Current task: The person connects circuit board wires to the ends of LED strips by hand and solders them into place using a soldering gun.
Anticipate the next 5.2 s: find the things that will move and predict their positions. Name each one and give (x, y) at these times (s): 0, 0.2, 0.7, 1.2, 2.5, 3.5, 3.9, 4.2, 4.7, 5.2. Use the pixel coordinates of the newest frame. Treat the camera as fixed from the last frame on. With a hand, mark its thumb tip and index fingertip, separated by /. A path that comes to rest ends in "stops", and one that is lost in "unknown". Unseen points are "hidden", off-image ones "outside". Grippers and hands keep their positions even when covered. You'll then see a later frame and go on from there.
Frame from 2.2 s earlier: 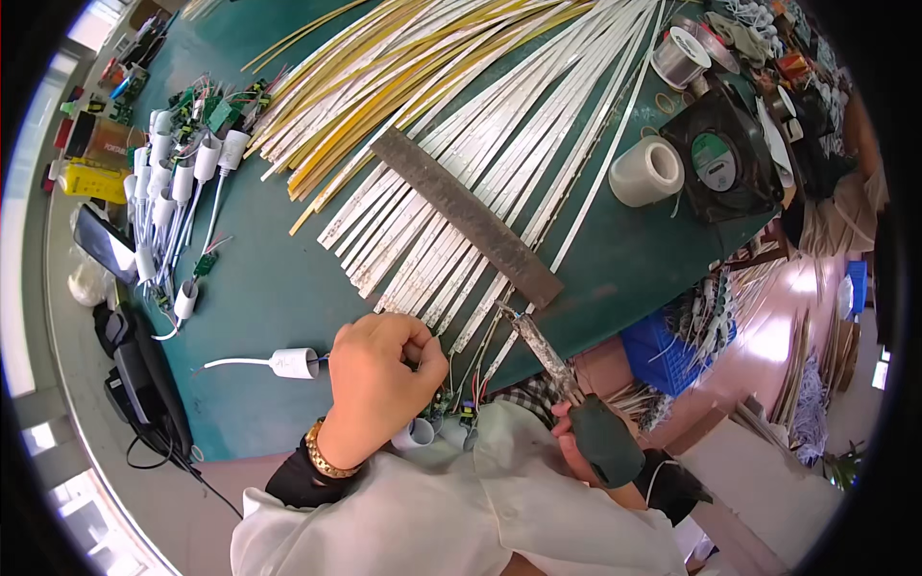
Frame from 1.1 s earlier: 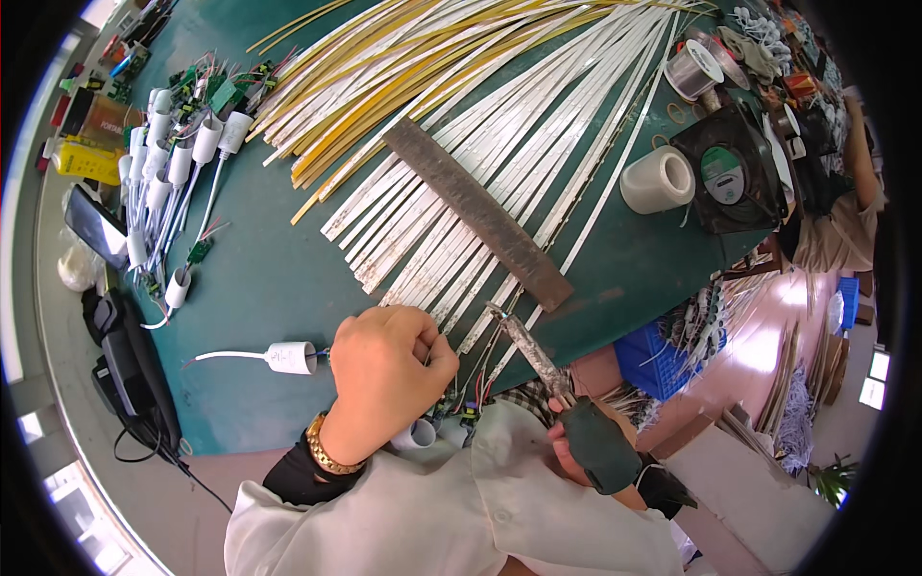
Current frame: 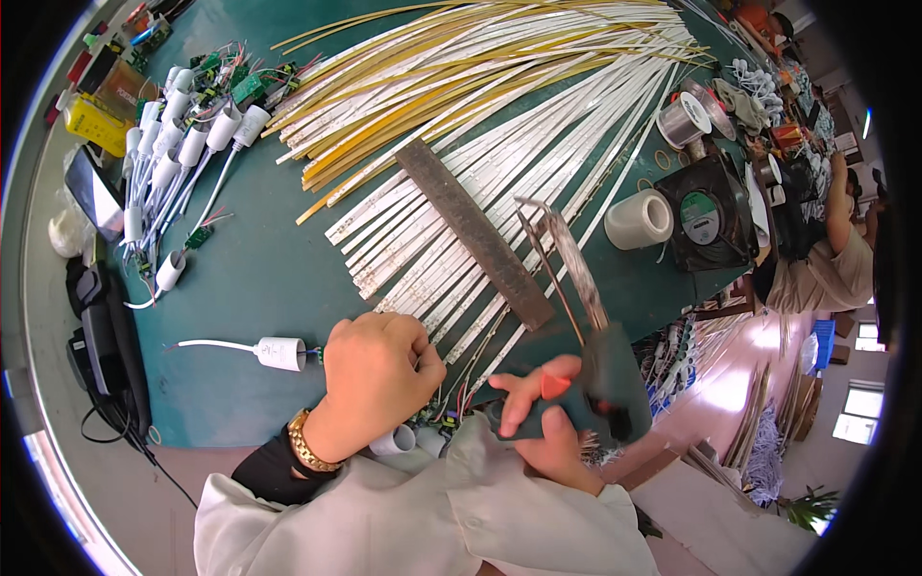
dark green soldering gun: (606, 367) (595, 341) (601, 387) (572, 383) (609, 414) (573, 387) (576, 372) (562, 391) (547, 396) (596, 426)
circuit board with white cap and cable: (170, 269) (170, 269) (148, 298) (267, 402) (311, 410) (314, 414) (314, 416) (310, 415) (305, 411) (307, 404)
left hand: (418, 350)/(414, 356) (414, 348)/(410, 354) (202, 218)/(197, 218) (414, 438)/(405, 421) (453, 410)/(460, 397) (450, 422)/(454, 418) (448, 415)/(452, 413) (455, 424)/(458, 421) (445, 423)/(452, 416) (426, 378)/(422, 380)
right hand: (553, 417)/(544, 358) (550, 392)/(537, 336) (557, 431)/(554, 380) (497, 429)/(516, 375) (498, 429)/(541, 390) (487, 420)/(515, 374) (484, 426)/(513, 364) (467, 431)/(497, 382) (467, 429)/(479, 395) (507, 433)/(524, 423)

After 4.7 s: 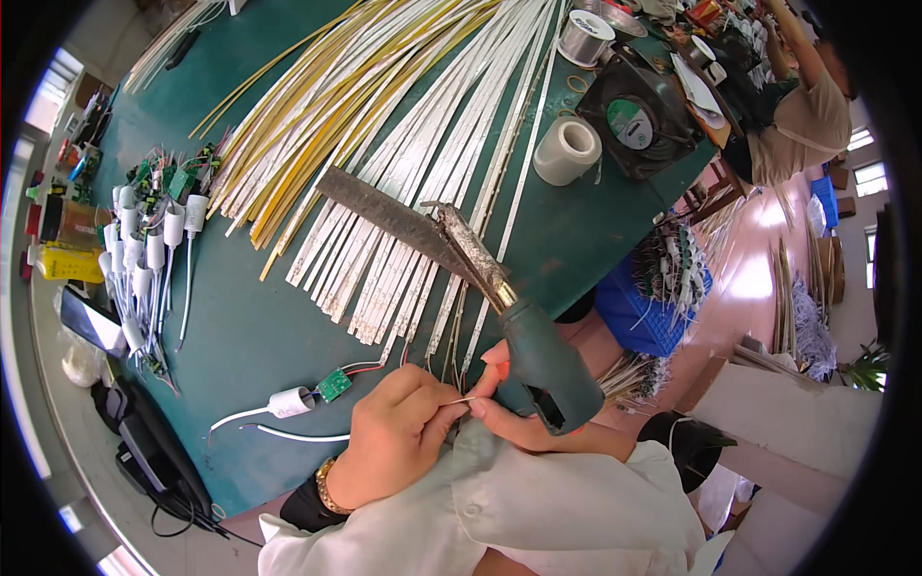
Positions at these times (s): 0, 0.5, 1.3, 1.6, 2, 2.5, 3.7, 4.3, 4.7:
dark green soldering gun: (542, 353) (600, 366) (598, 431) (586, 429) (588, 429) (580, 428) (613, 392) (606, 402) (602, 401)
circuit board with white cap and cable: (324, 438) (326, 430) (326, 428) (325, 428) (326, 427) (327, 428) (326, 430) (398, 385) (403, 396)
left hand: (452, 409)/(454, 401) (423, 374)/(418, 377) (423, 367)/(419, 371) (423, 367)/(417, 372) (423, 371)/(418, 373) (426, 371)/(419, 377) (428, 370)/(420, 375) (431, 380)/(424, 368) (427, 396)/(425, 386)
right hand: (476, 408)/(474, 373) (515, 401)/(525, 386) (567, 474)/(558, 433) (562, 469)/(555, 429) (562, 468)/(555, 430) (554, 466)/(553, 430) (580, 436)/(570, 423) (575, 442)/(562, 431) (570, 445)/(559, 430)

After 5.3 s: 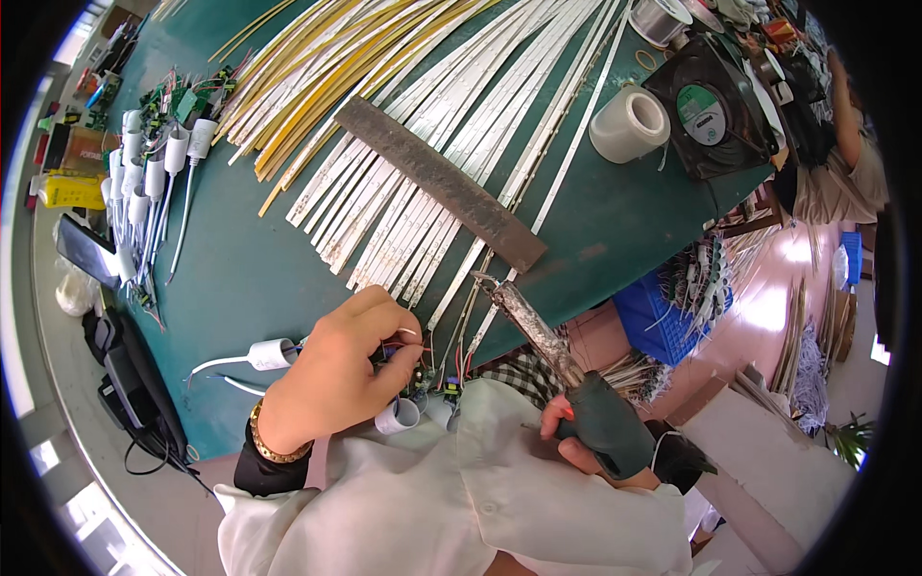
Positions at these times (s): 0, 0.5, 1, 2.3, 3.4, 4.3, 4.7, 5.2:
dark green soldering gun: (598, 410) (597, 412) (588, 430) (586, 431) (613, 412) (596, 411) stops
circuit board with white cap and cable: (383, 354) (396, 351) (278, 402) hidden (275, 404) stops
right hand: (553, 449)/(549, 428) (550, 451)/(549, 432) (546, 469)/(546, 435) (546, 471)/(549, 426) (554, 454)/(551, 422) (540, 446)/(548, 426) stops

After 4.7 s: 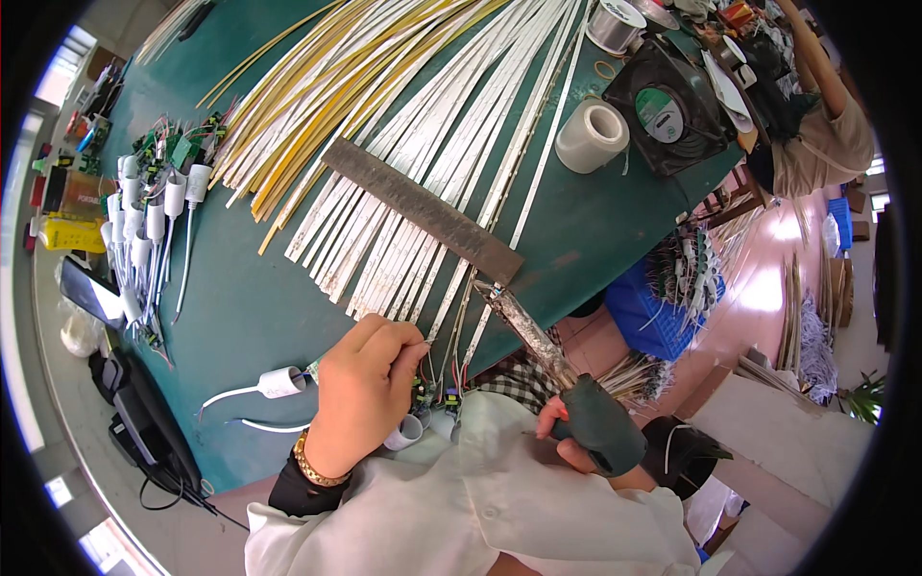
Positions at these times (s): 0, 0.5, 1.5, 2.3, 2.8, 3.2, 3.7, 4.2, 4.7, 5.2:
dark green soldering gun: (592, 412) (590, 408) (566, 436) (584, 436) (587, 432) (582, 432) (585, 433) (585, 431) (576, 421) (571, 425)
circuit board with white cap and cable: (288, 429) (290, 433) (286, 429) (280, 428) (277, 423) (274, 422) (265, 415) (287, 416) (296, 422) (289, 418)
right hand: (544, 451)/(545, 429) (543, 453)/(545, 430) (544, 468)/(541, 437) (549, 472)/(546, 439) (552, 470)/(550, 433) (549, 472)/(543, 428) (547, 474)/(545, 425) (546, 469)/(549, 427) (538, 449)/(537, 417) (534, 469)/(526, 421)

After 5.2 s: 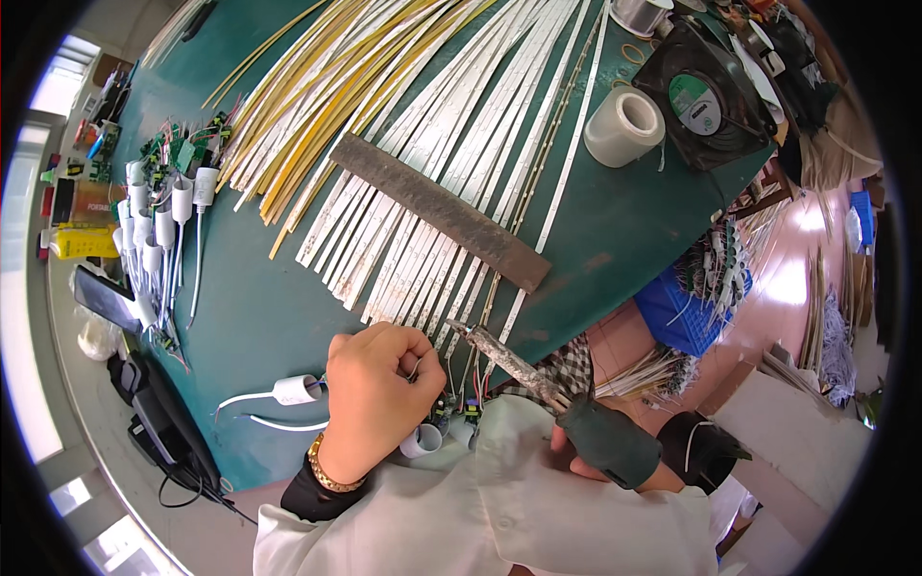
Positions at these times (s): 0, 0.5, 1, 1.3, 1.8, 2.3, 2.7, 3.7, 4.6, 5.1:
dark green soldering gun: (594, 431) (585, 429) (589, 430) (611, 434) (616, 435) (643, 424) (633, 423) (618, 411) (609, 415) (602, 417)
circuit board with white cap and cable: (297, 390) (297, 390) (297, 390) (297, 390) (297, 390) (297, 390) (297, 390) (297, 390) (297, 390) (339, 392)
circuit board with white cap and cable: (303, 428) (307, 428) (307, 432) (308, 430) (306, 431) (308, 431) (307, 430) (319, 427) (379, 442) (379, 442)
left hand: (423, 360)/(421, 364) (420, 358)/(419, 360) (419, 360)/(418, 361) (419, 360)/(418, 362) (422, 362)/(419, 363) (424, 360)/(422, 365) (424, 359)/(423, 363) (424, 357)/(421, 363) (327, 359)/(320, 348) (363, 392)/(360, 374)
right hand: (553, 475)/(548, 426) (555, 473)/(556, 425) (561, 472)/(560, 427) (568, 468)/(571, 425) (572, 470)/(573, 436) (587, 459)/(580, 443) (573, 440)/(569, 443) (566, 428)/(564, 425) (553, 410)/(554, 418) (552, 393)/(552, 420)

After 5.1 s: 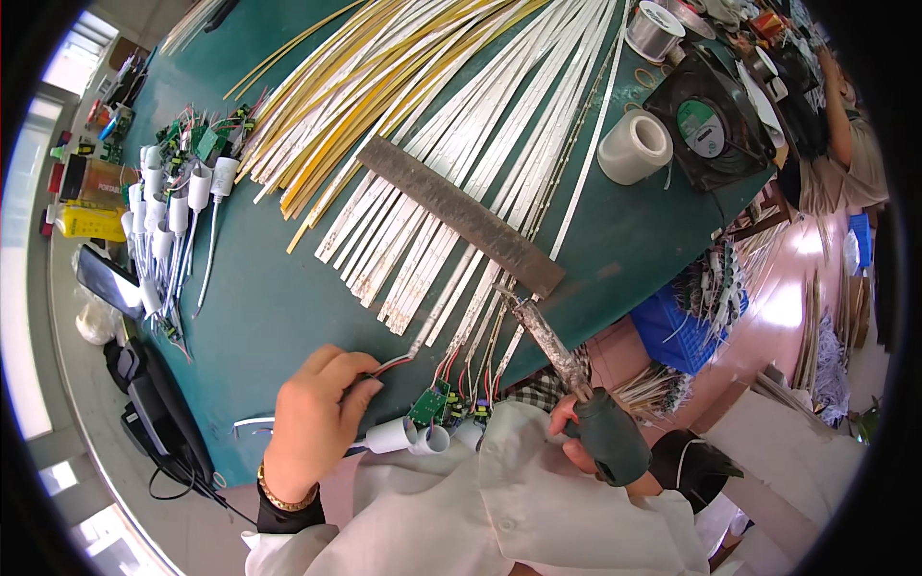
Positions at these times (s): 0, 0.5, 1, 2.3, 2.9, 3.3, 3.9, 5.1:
dark green soldering gun: (605, 423) (601, 416) (605, 407) (596, 411) (599, 394) (608, 383) (623, 371) (599, 403)
circuit board with white cap and cable: (350, 389) (310, 402) stops
circuit board with white cap and cable: hidden hidden hidden hidden hidden hidden (151, 302) (310, 318)
left hand: (374, 390)/(373, 372) (441, 374)/(441, 355) (429, 376)/(457, 349) unknown
right hand: (557, 399)/(555, 426) (547, 435)/(554, 419) (553, 435)/(561, 415) (543, 423)/(547, 386) (572, 415)/(576, 382) (567, 402)/(571, 370) (585, 398)/(590, 359) (549, 420)/(551, 411)

